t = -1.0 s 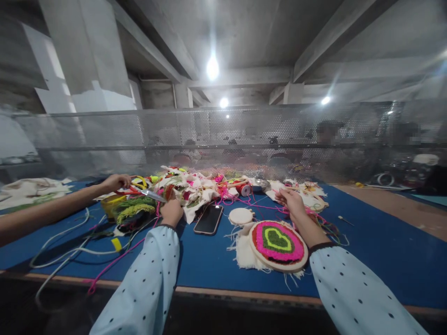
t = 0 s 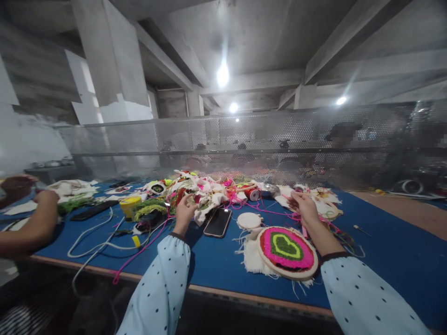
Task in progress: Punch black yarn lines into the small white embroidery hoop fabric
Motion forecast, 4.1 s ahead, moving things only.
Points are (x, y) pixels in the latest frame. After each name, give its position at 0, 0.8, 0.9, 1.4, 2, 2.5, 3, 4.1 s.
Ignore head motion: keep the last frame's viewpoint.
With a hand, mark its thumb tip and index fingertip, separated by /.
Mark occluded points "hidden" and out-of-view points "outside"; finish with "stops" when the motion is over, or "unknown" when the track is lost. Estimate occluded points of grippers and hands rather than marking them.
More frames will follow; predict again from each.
left hand: (198, 206)/(195, 194) (190, 203)/(199, 191) (182, 200)/(189, 190) (195, 202)/(204, 191) (214, 236)/(220, 212) (252, 248)/(230, 218) (254, 272)/(235, 220) (185, 210)/(186, 209)

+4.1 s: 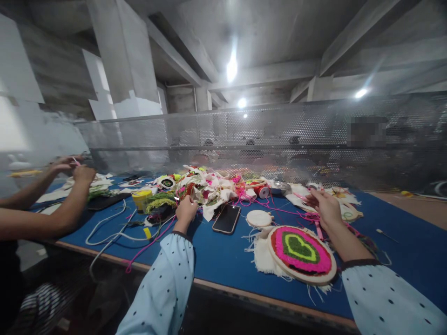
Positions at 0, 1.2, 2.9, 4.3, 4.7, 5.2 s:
black punch needle: hidden hidden (265, 201) (255, 200) (248, 193) (249, 188)
left hand: (194, 204)/(194, 204) (194, 190)/(192, 195) (247, 192)/(244, 199) (240, 194)/(239, 194) (238, 194)/(236, 193) (237, 192)/(234, 192)
right hand: (309, 188)/(313, 193) (308, 187)/(312, 194) (294, 194)/(286, 193) (295, 194)/(299, 197) (306, 190)/(309, 193) (312, 192)/(318, 193)

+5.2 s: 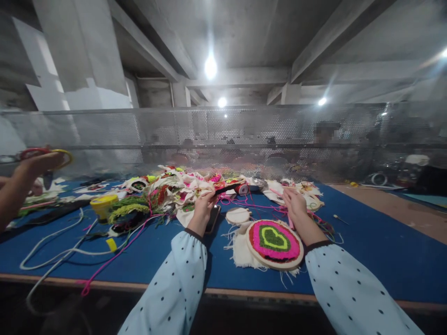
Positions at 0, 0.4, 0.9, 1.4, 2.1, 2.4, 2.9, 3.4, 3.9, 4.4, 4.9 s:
black punch needle: (228, 188) (237, 185) (240, 181) (232, 178) (215, 177) (196, 195) (197, 195) (236, 214) (241, 212) (244, 204) (243, 204)
black yarn: hidden hidden (229, 213) (238, 203) (278, 190) (282, 190) (287, 192) (291, 193) (282, 197) (281, 198) (274, 198)
left hand: (216, 192)/(213, 192) (225, 195)/(222, 193) (232, 194)/(230, 186) (225, 193)/(221, 187) (208, 191)/(207, 189) (209, 194)/(207, 191) (202, 190)/(204, 191) (221, 195)/(219, 196) (236, 215)/(234, 212) (238, 208)/(239, 202) (234, 207)/(236, 202)
right hand: (285, 188)/(289, 189) (261, 197)/(259, 194) (229, 217)/(229, 215) (242, 204)/(243, 211) (282, 188)/(285, 191) (289, 186)/(291, 190) unknown

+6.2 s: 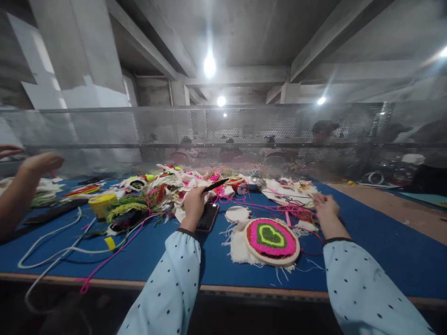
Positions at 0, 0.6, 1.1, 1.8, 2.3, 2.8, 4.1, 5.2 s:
black punch needle: (214, 185) (234, 188) (210, 184) (231, 196) (186, 186) (226, 192) (204, 186) (207, 180)
black yarn: hidden (271, 196) (289, 197) (258, 198) (281, 197) (309, 195) (331, 212) (271, 202)
left hand: (208, 192)/(209, 190) (225, 194)/(227, 191) (208, 188)/(209, 188) (223, 201)/(225, 198) (198, 186)/(203, 187) (220, 197)/(221, 193) (198, 193)/(198, 190) (216, 187)/(216, 188)

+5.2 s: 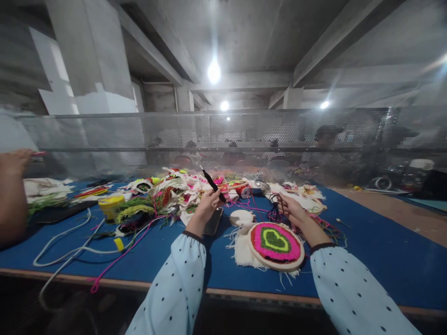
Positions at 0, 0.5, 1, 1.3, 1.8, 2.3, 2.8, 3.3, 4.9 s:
black punch needle: (212, 183) (216, 194) (234, 204) (244, 203) (228, 202) (201, 186) (232, 190) (240, 202) (243, 194)
black yarn: (275, 206) (299, 208) (275, 210) (257, 212) (274, 205) (281, 209) (290, 211) (257, 213) (262, 212)
left hand: (221, 190)/(221, 192) (219, 197)/(220, 193) (226, 208)/(230, 203) (236, 208)/(238, 202) (221, 205)/(222, 202) (210, 189)/(211, 192) (225, 198)/(227, 195) (233, 205)/(235, 201) (241, 203)/(240, 209)
right hand: (276, 193)/(278, 200) (310, 198)/(316, 204) unknown

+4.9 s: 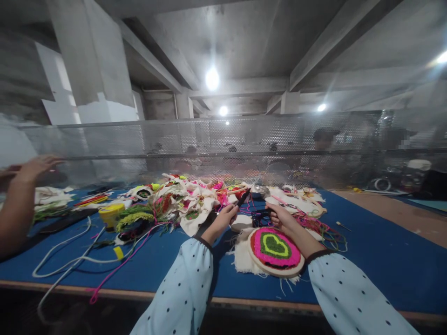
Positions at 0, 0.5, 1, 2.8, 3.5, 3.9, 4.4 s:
black punch needle: (242, 199) (207, 193) (215, 196) (217, 200) (231, 196) (199, 198) (217, 194)
black yarn: (262, 217) (288, 210) (339, 214) (311, 208) (255, 222) (255, 223) hidden
left hand: (240, 208)/(240, 215) (216, 196)/(217, 197) (211, 201)/(210, 198) (211, 205)/(214, 200) (233, 204)/(236, 206) (200, 196)/(202, 197) (216, 200)/(217, 197)
right hand: (265, 202)/(268, 208) (289, 195)/(295, 201) (353, 209)/(348, 205) (320, 193)/(318, 197) (255, 209)/(257, 217) (257, 212)/(259, 217) unknown

